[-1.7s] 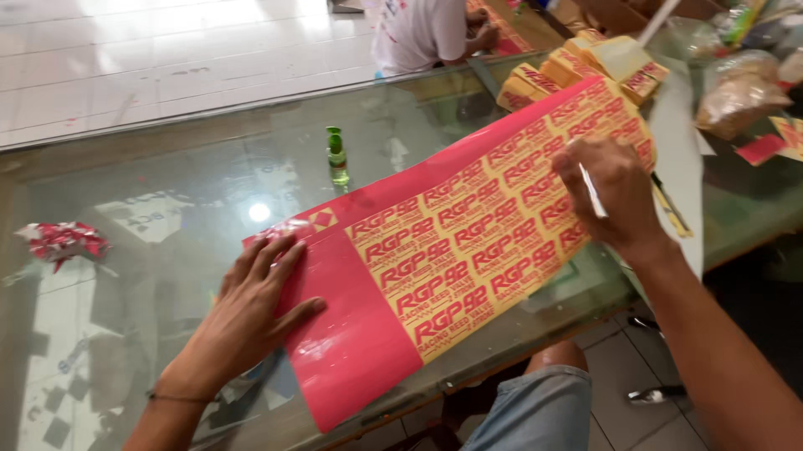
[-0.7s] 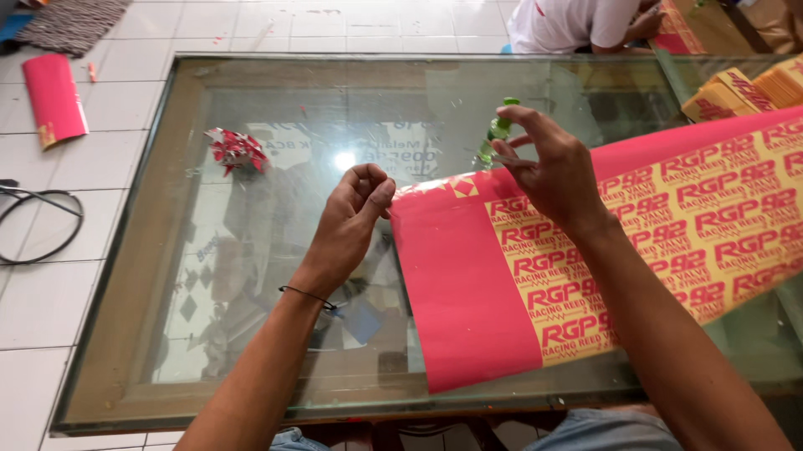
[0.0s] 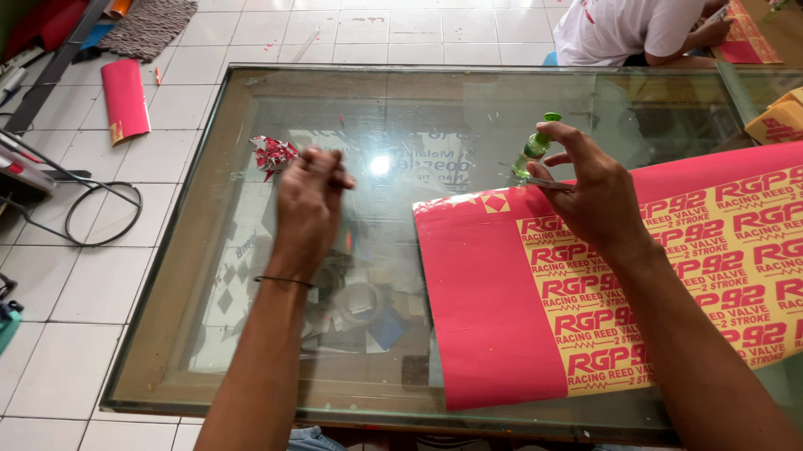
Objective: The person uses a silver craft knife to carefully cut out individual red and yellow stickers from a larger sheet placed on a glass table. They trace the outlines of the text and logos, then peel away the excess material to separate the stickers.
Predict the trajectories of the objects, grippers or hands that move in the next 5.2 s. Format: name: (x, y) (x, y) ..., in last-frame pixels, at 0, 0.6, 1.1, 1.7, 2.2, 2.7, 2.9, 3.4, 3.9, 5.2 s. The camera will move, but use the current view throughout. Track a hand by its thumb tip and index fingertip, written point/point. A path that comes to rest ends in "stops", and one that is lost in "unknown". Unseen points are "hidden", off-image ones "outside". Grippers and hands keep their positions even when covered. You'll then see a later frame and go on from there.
silver craft knife: (550, 184) (543, 186) (543, 187) (546, 178) (593, 177) (679, 184) (620, 135) (581, 148) outside (542, 399)
small green bottle: (536, 145) (536, 145) (536, 145) (536, 151) (556, 153) (652, 137) (586, 141) (534, 157) stops
left hand: (332, 154)/(319, 153) (252, 134)/(255, 142) (261, 138)/(261, 139) (272, 139)/(261, 132) (505, 382)/(531, 303) (500, 370)/(524, 293) (491, 392)/(525, 294) (492, 374)/(518, 294) (503, 327)/(516, 293) (488, 308)/(523, 296)
right hand: (532, 166)/(539, 127) (525, 171)/(536, 137) (525, 172)/(536, 137) (528, 159)/(539, 132) (536, 161)/(571, 135) (690, 128)/(658, 126) (579, 125)/(612, 107) (539, 151)/(579, 126) (581, 430)/(535, 371) (569, 388)/(525, 323)

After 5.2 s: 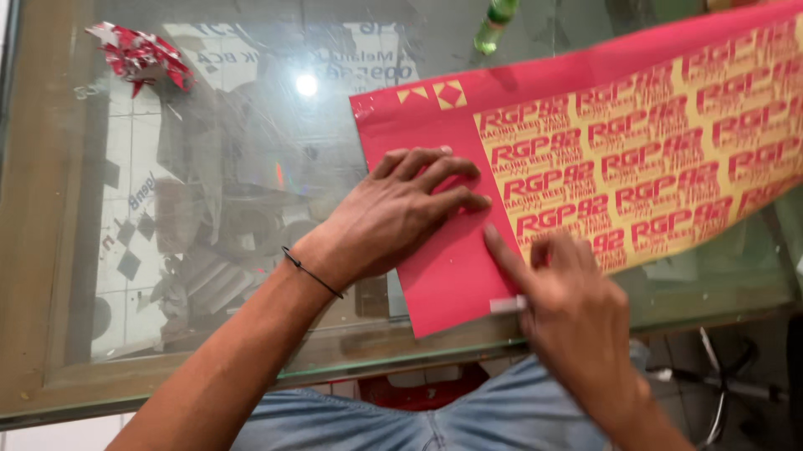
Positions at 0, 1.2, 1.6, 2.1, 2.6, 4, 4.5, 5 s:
silver craft knife: (508, 304) (447, 361) (436, 379) (486, 309) (539, 350) (514, 384) (526, 363) (460, 351)
left hand: (445, 218)/(483, 198) (449, 217)/(478, 199) (453, 213)/(479, 199) (456, 216)/(483, 208) (452, 205)/(483, 197) (456, 210)/(485, 204) (460, 211)/(485, 202) (458, 216)/(487, 207)
right hand: (535, 289)/(487, 228) (463, 309)/(415, 271) (453, 316)/(401, 293) (495, 283)/(455, 232) (577, 334)/(516, 258) (538, 334)/(488, 290) (562, 335)/(504, 269) (477, 295)/(424, 269)

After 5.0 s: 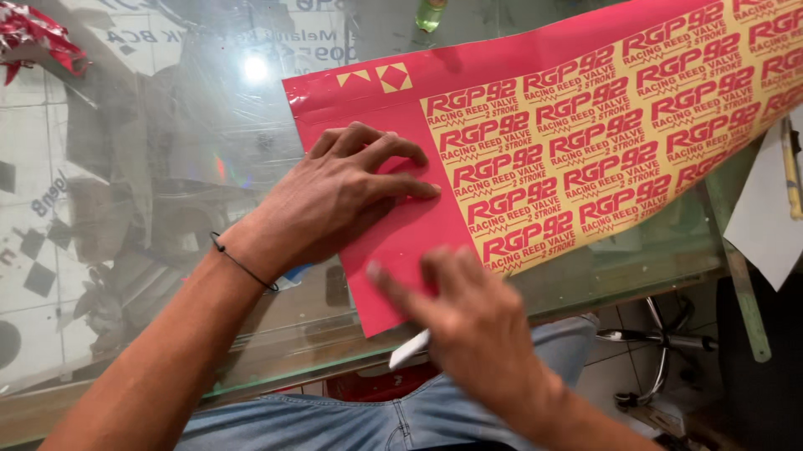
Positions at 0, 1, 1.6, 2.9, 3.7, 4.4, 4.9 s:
silver craft knife: (412, 348) (414, 397) (514, 376) (579, 265) (580, 268) (603, 257) (586, 268)
left hand: (405, 206)/(435, 195) (409, 197)/(436, 187) (403, 197)/(433, 191) (463, 261)/(457, 232) (468, 263)/(476, 230) (483, 244)/(463, 249) (470, 262)/(453, 261)
right hand: (427, 288)/(370, 264) (428, 326)/(386, 296) (535, 357)/(488, 281) (505, 249)/(503, 258) (504, 252)/(504, 262) (531, 233)/(530, 245) (509, 253)/(512, 265)

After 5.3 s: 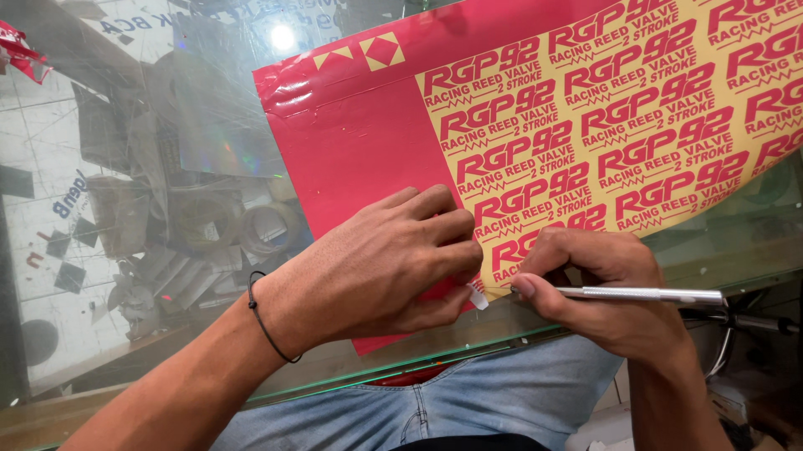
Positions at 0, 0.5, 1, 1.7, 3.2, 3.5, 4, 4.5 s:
silver craft knife: (615, 293) (612, 293) (603, 284) (588, 284) (597, 293) stops
strip of excess red vinyl: (478, 298) (461, 297) (457, 296) (455, 297) (442, 304) (443, 312) (435, 305) (432, 298)
left hand: (474, 290)/(454, 275) (475, 276)/(459, 273) (466, 275)/(446, 277) (466, 278)/(451, 273) (440, 294)/(441, 299) (434, 305)/(431, 314) (434, 300)/(416, 306) (435, 317)/(434, 297)
right hand: (515, 280)/(533, 296) (517, 275)/(525, 291) (512, 268)/(516, 274) (500, 279)/(507, 281) (508, 285)/(513, 285) stops

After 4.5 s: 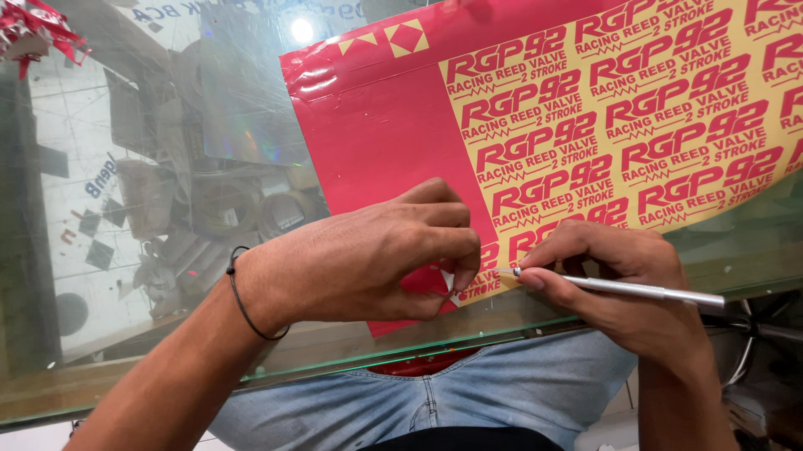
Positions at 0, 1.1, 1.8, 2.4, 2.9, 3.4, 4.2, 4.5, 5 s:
silver craft knife: (617, 287) (590, 270) (590, 276) (596, 277) (589, 282) (582, 288) (576, 300) (570, 303) (572, 305)
strip of excess red vinyl: (449, 286) (424, 302) (422, 293) (423, 305) (420, 309) (417, 310) (423, 301) stops
left hand: (452, 304)/(452, 285) (436, 308)/(426, 299) (444, 304)/(433, 291) (446, 315)/(424, 313) (445, 323)/(406, 318) (443, 323)/(398, 320) (421, 303)/(419, 302) (422, 302)/(420, 298) (411, 304)/(414, 298)
right hand: (523, 276)/(531, 276) (499, 261)/(508, 275) (499, 267)/(505, 275) (502, 270)/(512, 281) (496, 277)/(503, 286) (491, 288)/(496, 292) (488, 308)/(493, 313) stops

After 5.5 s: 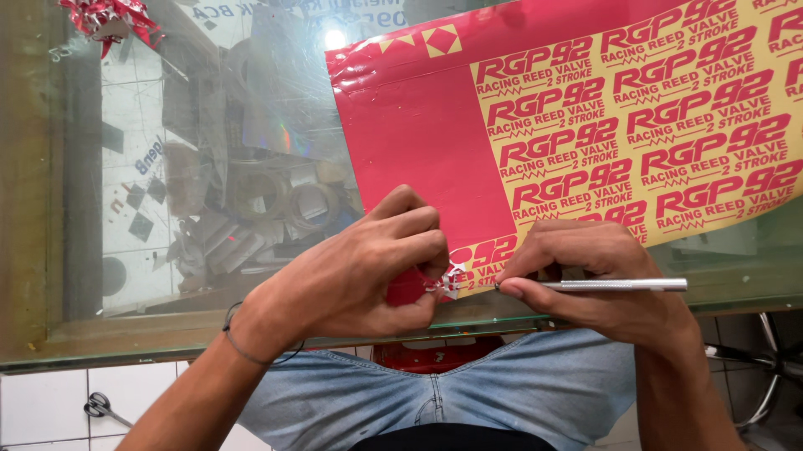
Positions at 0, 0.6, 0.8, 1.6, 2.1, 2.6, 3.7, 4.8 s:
silver craft knife: (590, 286) (580, 284) (578, 282) (571, 260) stops
strip of excess red vinyl: (442, 281) (425, 281) (423, 281) (407, 276) (404, 275) (403, 279) (400, 289) (402, 288)
left hand: (429, 288)/(423, 280) (410, 286)/(404, 281) (406, 284)/(400, 280) (397, 276)/(395, 265) (389, 274)/(387, 266) (389, 285)/(384, 274) (404, 292)/(393, 288) (410, 295)/(403, 282)
right hand: (505, 285)/(511, 293) (501, 286)/(493, 283) (501, 286)/(496, 280) (491, 261)/(488, 266) (480, 268)/(481, 272) (484, 256)/(482, 263) (483, 261)/(484, 270) (486, 262)/(488, 269)

